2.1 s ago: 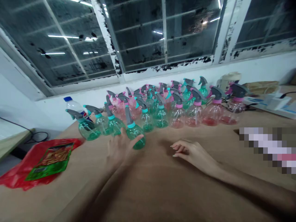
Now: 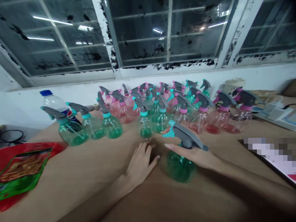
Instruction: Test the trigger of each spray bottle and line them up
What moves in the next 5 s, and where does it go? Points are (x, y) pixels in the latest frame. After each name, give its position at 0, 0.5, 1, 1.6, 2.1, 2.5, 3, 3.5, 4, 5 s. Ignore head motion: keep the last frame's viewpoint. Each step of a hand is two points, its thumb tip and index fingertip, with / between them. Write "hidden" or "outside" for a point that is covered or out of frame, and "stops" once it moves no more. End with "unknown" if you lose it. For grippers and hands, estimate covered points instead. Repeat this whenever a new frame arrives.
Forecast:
right hand: (167, 145)/(164, 134) (167, 144)/(165, 139) (169, 144)/(162, 132) (169, 144)/(165, 137) (172, 142)/(166, 136) (172, 143)/(175, 145) (171, 148)/(166, 141) (170, 153)/(166, 142) (170, 151)/(163, 137) (170, 147)/(164, 137)

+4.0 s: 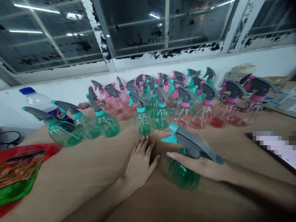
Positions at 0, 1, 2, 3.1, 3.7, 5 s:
green spray bottle with grey trigger head: (185, 163) (185, 162) (186, 161) (187, 163) (153, 152) (125, 123)
left hand: (157, 156)/(154, 144) (157, 156)/(154, 143) (157, 156)/(154, 143) (157, 157)/(154, 144) (126, 152)/(129, 149) (115, 142)/(118, 142)
right hand: (171, 154)/(161, 138) (171, 150)/(163, 137) (172, 150)/(164, 138) (182, 175)/(179, 131) (143, 164)/(143, 146) (114, 131)/(121, 111)

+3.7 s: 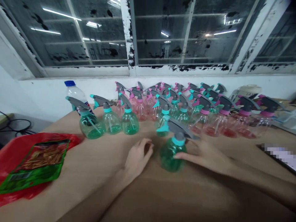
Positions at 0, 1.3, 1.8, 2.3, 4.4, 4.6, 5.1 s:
green spray bottle with grey trigger head: (175, 150) (146, 121) (145, 118) stops
green spray bottle with grey trigger head: (164, 119) (164, 119) (164, 119) (170, 127) (214, 146) (214, 145) (219, 144)
left hand: (151, 147)/(152, 145) (142, 136)/(142, 137) (146, 139)/(145, 135) (147, 140)/(146, 136) (180, 159)/(175, 143) unknown
right hand: (176, 155)/(173, 140) (145, 125)/(151, 109) (164, 117)/(170, 109) (167, 129)/(173, 120) (209, 136)/(201, 129) (209, 134)/(202, 130) (210, 129)/(213, 133)

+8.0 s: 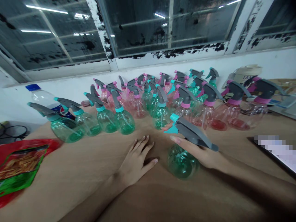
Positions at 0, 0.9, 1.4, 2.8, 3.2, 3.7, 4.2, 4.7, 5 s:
green spray bottle with grey trigger head: (185, 154) (185, 153) (185, 153) (185, 153) (185, 154) (184, 153) (191, 161) (179, 147) (154, 132)
left hand: (156, 161)/(154, 144) (156, 160)/(154, 143) (157, 160)/(154, 144) (156, 160)/(154, 143) (156, 160)/(154, 143) (156, 159)/(154, 143) (157, 160)/(154, 144) (157, 160)/(154, 147) (143, 150)/(145, 145)
right hand: (173, 138)/(167, 132) (173, 140)/(166, 136) (174, 141)/(164, 130) (174, 140)/(168, 132) (175, 136)/(171, 134) (171, 142)/(170, 128) (180, 160)/(189, 127) (181, 148)/(186, 141) (152, 128)/(156, 121)

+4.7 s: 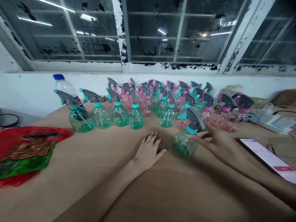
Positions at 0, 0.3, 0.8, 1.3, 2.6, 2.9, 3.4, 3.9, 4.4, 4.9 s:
green spray bottle with grey trigger head: (187, 137) (165, 126) (152, 115) (152, 114) stops
green spray bottle with grey trigger head: (169, 113) (169, 113) (169, 113) (169, 113) (178, 136) (184, 149) (207, 154) (201, 143) (197, 140) (195, 137)
left hand: (165, 150)/(161, 140) (156, 139)/(157, 136) (163, 148)/(165, 144) (164, 145)/(164, 143) (173, 155)/(165, 136) (181, 167)/(171, 139) (197, 184)/(184, 147) (171, 149)/(169, 136) (168, 150)/(168, 139) (168, 149)/(169, 139)
right hand: (190, 135)/(193, 131) (164, 121)/(167, 117) (151, 110)/(155, 108) (151, 110)/(156, 105) (175, 133)/(180, 127) (188, 150)/(187, 134) (193, 143)/(190, 129) (194, 131)/(197, 134) (187, 129)/(188, 132) (186, 127)/(188, 130)

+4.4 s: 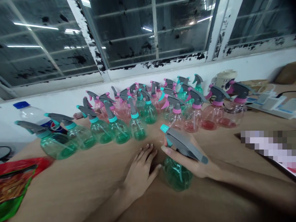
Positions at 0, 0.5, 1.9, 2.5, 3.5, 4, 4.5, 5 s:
green spray bottle with grey trigger head: (179, 164) (179, 155) (180, 153) stops
right hand: (166, 149)/(167, 152) (167, 145)/(171, 147) (168, 143)/(165, 135) (168, 142)/(166, 138) (167, 141)/(172, 141) (168, 141)/(168, 136) (166, 140)/(176, 145) (168, 142)/(163, 129)

